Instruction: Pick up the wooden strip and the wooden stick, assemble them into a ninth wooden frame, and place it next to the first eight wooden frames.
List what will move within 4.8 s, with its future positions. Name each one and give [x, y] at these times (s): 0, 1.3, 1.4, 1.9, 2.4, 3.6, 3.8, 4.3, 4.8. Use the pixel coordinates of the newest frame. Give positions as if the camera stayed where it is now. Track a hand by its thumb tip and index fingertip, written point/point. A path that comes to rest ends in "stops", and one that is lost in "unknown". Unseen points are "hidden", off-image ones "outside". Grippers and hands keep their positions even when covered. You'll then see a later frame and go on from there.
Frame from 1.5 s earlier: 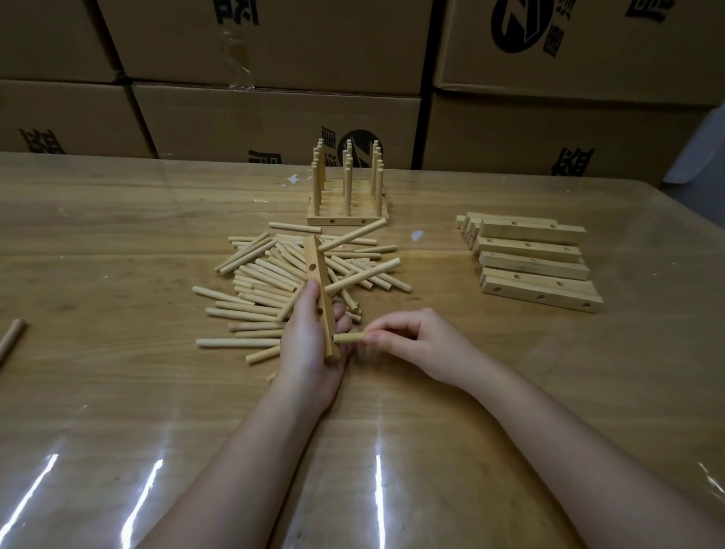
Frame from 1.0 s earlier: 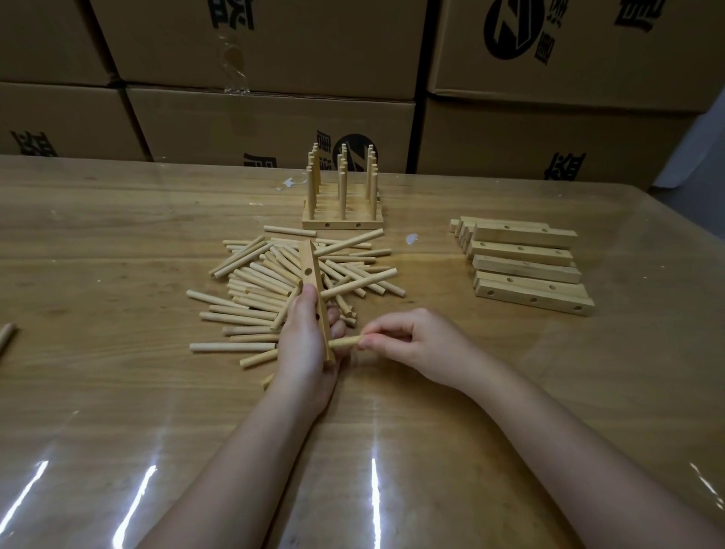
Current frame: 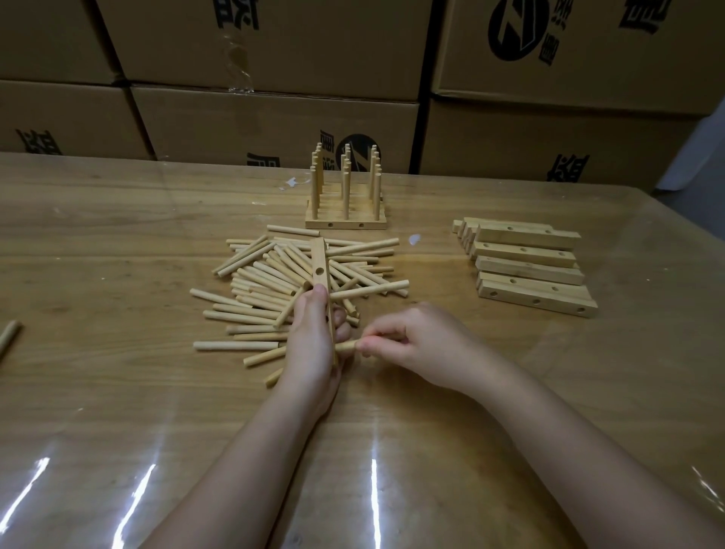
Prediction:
wooden strip with pegs: [324, 299] [351, 309] [358, 309] [368, 316] [374, 324] [359, 314] [358, 314] [362, 318] [353, 312]
round wooden stick: [367, 343] [390, 341] [392, 345] [398, 357] [408, 361] [394, 340] [395, 340] [399, 345] [391, 337]
left hand: [320, 283]/[337, 294] [344, 286]/[366, 301] [349, 288]/[374, 310] [361, 293]/[382, 329] [368, 301]/[389, 335] [346, 292]/[376, 311] [347, 292]/[375, 311] [351, 294]/[376, 312] [342, 290]/[368, 307]
right hand: [357, 342]/[356, 351] [447, 236]/[434, 231] [442, 246]/[434, 224] [447, 245]/[438, 228] [446, 248]/[440, 240] [418, 266]/[402, 244] [412, 276]/[399, 266] [408, 274]/[417, 288] [420, 281]/[424, 289]

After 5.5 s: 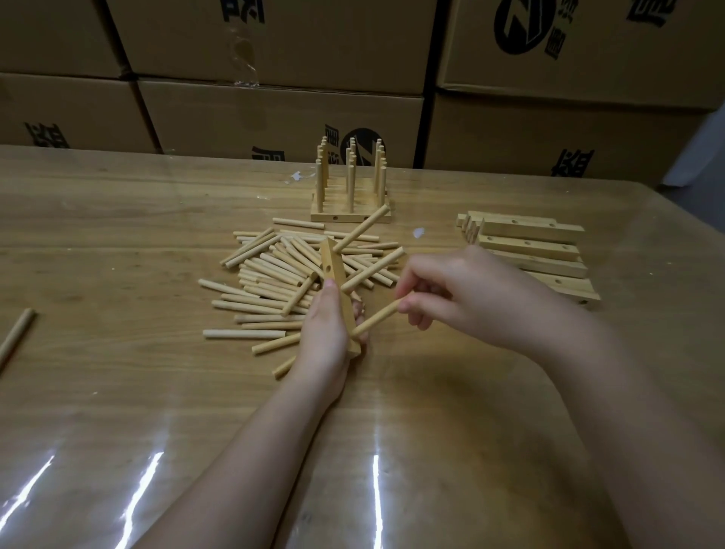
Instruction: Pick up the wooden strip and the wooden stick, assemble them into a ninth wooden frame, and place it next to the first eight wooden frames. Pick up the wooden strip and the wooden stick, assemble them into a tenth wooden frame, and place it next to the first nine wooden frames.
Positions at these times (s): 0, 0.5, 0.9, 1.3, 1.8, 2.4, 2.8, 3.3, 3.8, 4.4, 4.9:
wooden strip with pegs: [341, 297] [336, 292] [326, 280] [360, 273] [439, 264] [414, 249] [380, 232] [354, 229] [345, 223] stops
round wooden stick: [379, 316] [381, 308] [391, 278] [420, 240] [481, 250] [452, 235] [419, 212] [391, 200] [382, 196] stops
left hand: [330, 277]/[356, 289] [325, 275]/[352, 283] [323, 266]/[340, 263] [362, 288]/[358, 275] [390, 308]/[393, 290] [397, 315]/[400, 290] [399, 318]/[404, 293] [401, 318]/[408, 292] [401, 320]/[407, 293] [400, 317]/[407, 293] [396, 315]/[407, 304]
right hand: [394, 303]/[395, 305] [400, 292]/[395, 291] [371, 305]/[371, 285] [409, 284]/[408, 270] [470, 280]/[479, 274] [456, 268]/[462, 262] [420, 239]/[423, 232] [392, 228]/[392, 218] [385, 225]/[386, 213] [387, 226]/[388, 218] [406, 240]/[395, 236]

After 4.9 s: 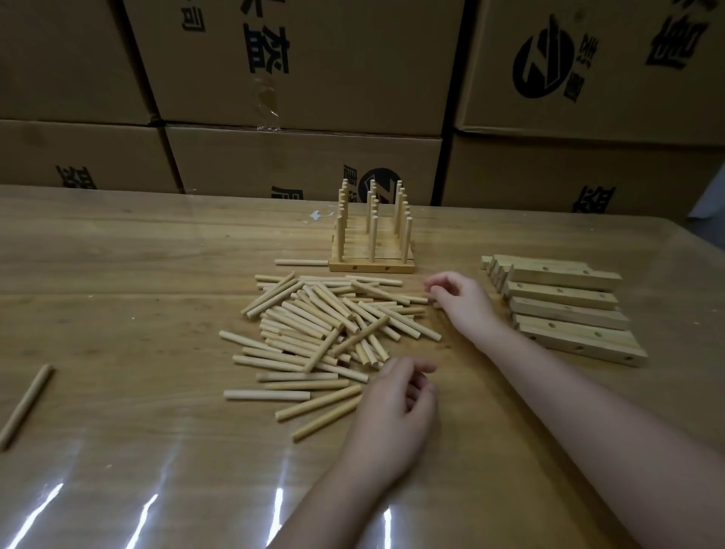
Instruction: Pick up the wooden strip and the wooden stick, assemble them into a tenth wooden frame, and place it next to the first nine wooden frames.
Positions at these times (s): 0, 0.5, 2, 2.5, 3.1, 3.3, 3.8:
wooden strip with holes: [583, 345] [586, 349] [468, 343] [426, 374] [424, 374] [421, 372] [418, 372]
round wooden stick: [415, 325] [415, 325] [415, 325] [423, 337] [434, 352] [447, 335] [461, 325]
left hand: [430, 378]/[441, 365] [428, 379]/[439, 367] [431, 368]/[433, 357] [423, 352]/[442, 383] [422, 351]/[434, 385] [418, 349]/[431, 383] [410, 342]/[444, 355]
right hand: [432, 287]/[421, 283] [525, 345]/[542, 303] [467, 350]/[446, 324] [432, 360]/[424, 353] [440, 358]/[448, 357] [458, 349]/[453, 329] [467, 332]/[454, 315]

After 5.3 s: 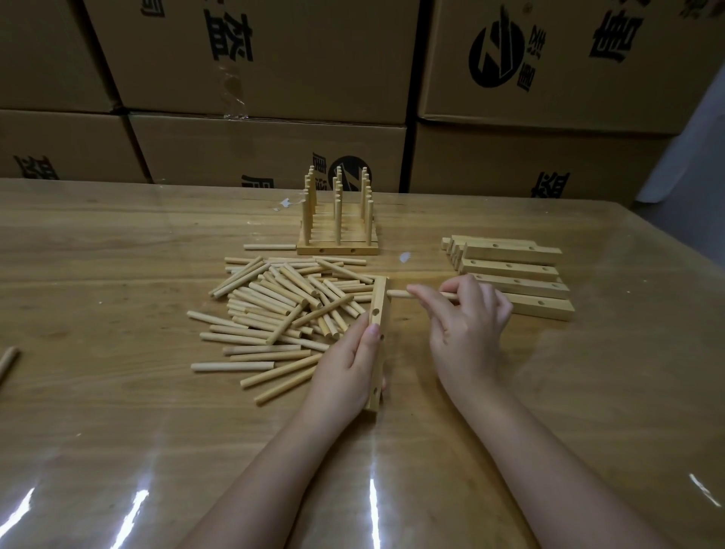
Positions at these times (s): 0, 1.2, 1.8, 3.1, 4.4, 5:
wooden strip with holes: [377, 342] [381, 345] [379, 347] [344, 323] stops
round wooden stick: [423, 294] [425, 300] [424, 303] [365, 253] [374, 257] [375, 260]
round wooden stick: hidden hidden hidden hidden [383, 338] [439, 289]
left hand: [378, 325]/[393, 309] [385, 328]/[386, 298] [386, 334]/[381, 298] [332, 305]/[353, 312] [340, 306]/[358, 304] [340, 306]/[358, 303]
right hand: [437, 302]/[416, 285] [426, 298]/[418, 291] [423, 302]/[414, 294] [356, 361]/[342, 346] [373, 341]/[376, 338] [428, 290]/[427, 278]

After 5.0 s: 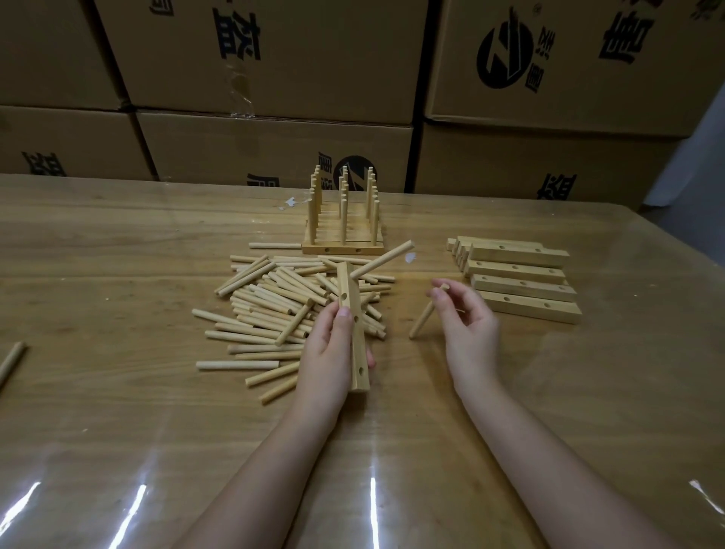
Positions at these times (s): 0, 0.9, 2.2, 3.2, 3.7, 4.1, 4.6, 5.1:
round wooden stick: [382, 260] [381, 261] [388, 263] [388, 269] [388, 270] [399, 278] [398, 277] [392, 272]
round wooden stick: [445, 290] [434, 303] [393, 320] stops
round wooden stick: [425, 316] [390, 353] stops
left hand: [346, 306]/[363, 303] [346, 308]/[364, 305] [345, 308]/[366, 316] [344, 309]/[362, 322] [345, 310]/[362, 328] stops
right hand: [434, 291]/[434, 279] [441, 296]/[437, 299] [387, 322]/[380, 315] [385, 313]/[382, 307] [382, 315]/[381, 311] [384, 315]/[379, 318] [379, 314]/[380, 327] [378, 309]/[383, 330]

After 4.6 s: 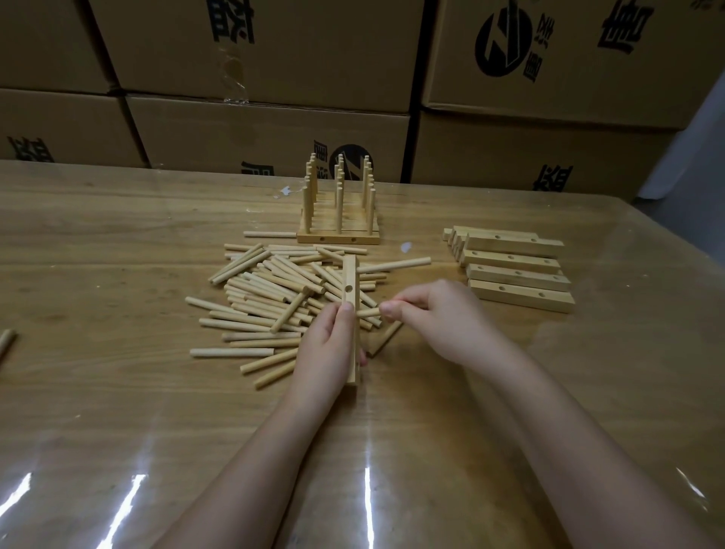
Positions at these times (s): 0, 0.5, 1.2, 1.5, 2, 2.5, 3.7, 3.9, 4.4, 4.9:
round wooden stick: [394, 265] [389, 260] [385, 259] [375, 253] [377, 254] [389, 260] [399, 270] [397, 268] [405, 275] [398, 270]
left hand: [347, 301]/[366, 315] [342, 298]/[361, 315] [337, 298]/[358, 314] [328, 297]/[351, 310] [334, 295]/[354, 313] [341, 299]/[361, 326] [349, 304]/[366, 332] [348, 303]/[364, 332] [359, 306]/[371, 330] [352, 302]/[367, 327]
right hand: [375, 301]/[375, 314] [374, 297]/[379, 317] [367, 315]/[370, 287] [398, 305]/[412, 282] [403, 303]/[392, 298] [380, 307]/[379, 303] [379, 302]/[387, 310] [376, 319]/[375, 298] [387, 324]/[385, 317] [386, 319]/[390, 296]

